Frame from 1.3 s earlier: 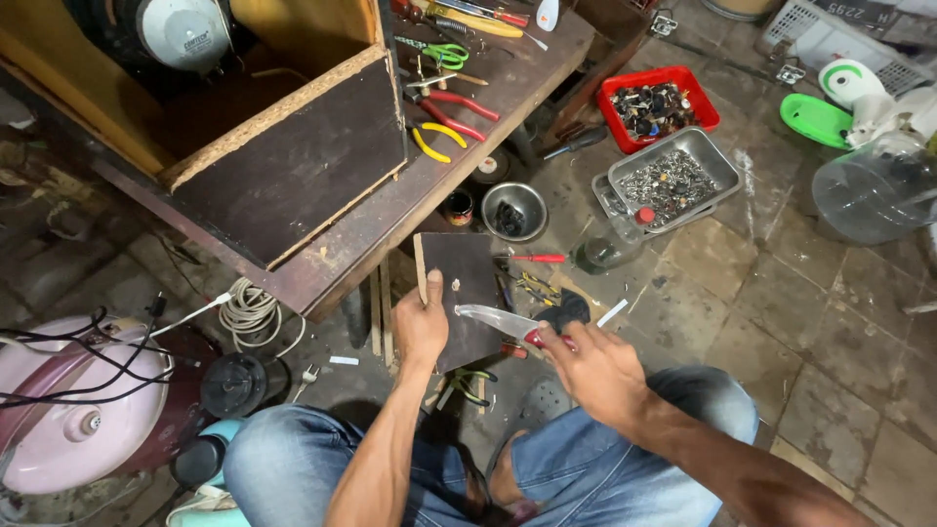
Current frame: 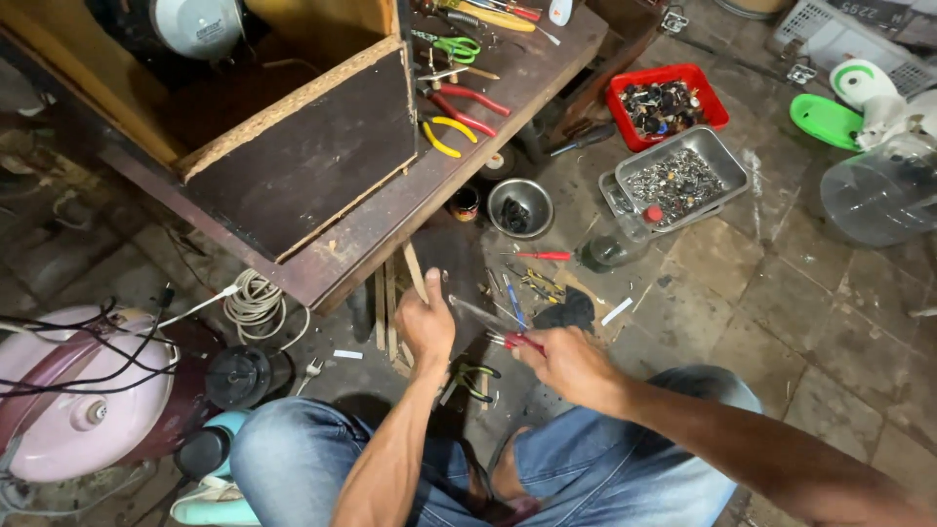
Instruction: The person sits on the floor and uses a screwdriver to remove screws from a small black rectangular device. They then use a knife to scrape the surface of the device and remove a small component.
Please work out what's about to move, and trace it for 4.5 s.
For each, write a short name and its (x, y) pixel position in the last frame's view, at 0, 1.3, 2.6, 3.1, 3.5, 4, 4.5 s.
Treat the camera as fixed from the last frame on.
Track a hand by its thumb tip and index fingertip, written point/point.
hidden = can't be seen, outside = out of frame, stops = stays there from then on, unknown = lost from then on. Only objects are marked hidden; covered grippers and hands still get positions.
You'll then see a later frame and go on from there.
small dark rectangular wooden panel: (444, 305) (456, 293) (485, 321) (488, 294) (454, 283) (448, 295) (504, 274)
knife with red handle: (498, 329) (547, 286) hidden (530, 347) stops
left hand: (435, 271)/(438, 298) (468, 289)/(446, 295) (414, 260)/(453, 282) (467, 284)/(464, 282) (463, 288)/(457, 287) (462, 283)/(456, 282) (464, 276)/(432, 298)
right hand: (518, 351)/(528, 345) (555, 308)/(567, 320) (525, 297)/(521, 305) (529, 274)/(537, 271) (496, 281)/(499, 267) (465, 343)/(466, 298) (530, 282)/(532, 268)

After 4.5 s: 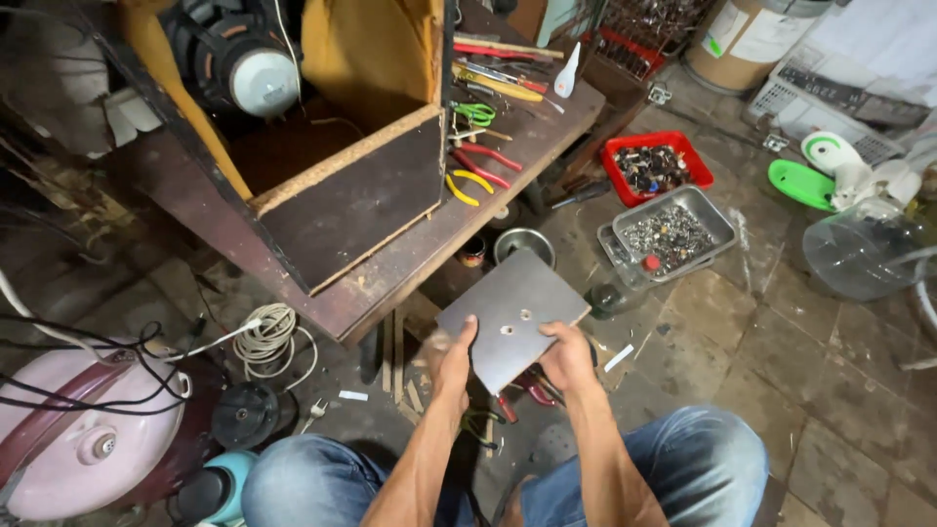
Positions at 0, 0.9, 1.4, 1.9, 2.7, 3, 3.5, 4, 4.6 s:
small dark rectangular wooden panel: (514, 318) (503, 318) (506, 318) (514, 327) (529, 353) stops
small white connector plate: (467, 135) hidden hidden (561, 327) (540, 342) (539, 347) (527, 343) stops
left hand: (479, 317)/(445, 340) (486, 316)/(480, 317) (486, 310)/(481, 316) (489, 306)/(490, 317) (495, 319)/(498, 333) (496, 322)/(498, 335) (509, 331)/(498, 330) (510, 336)/(499, 340) (506, 335)/(502, 339)
right hand: (537, 326)/(538, 313) (500, 140)/(486, 121) (491, 145)/(478, 125) (559, 314)/(545, 319) (537, 332)/(522, 331) (536, 337)/(522, 333) (532, 353)/(518, 336) (529, 344)/(519, 334) (533, 337)/(520, 331)

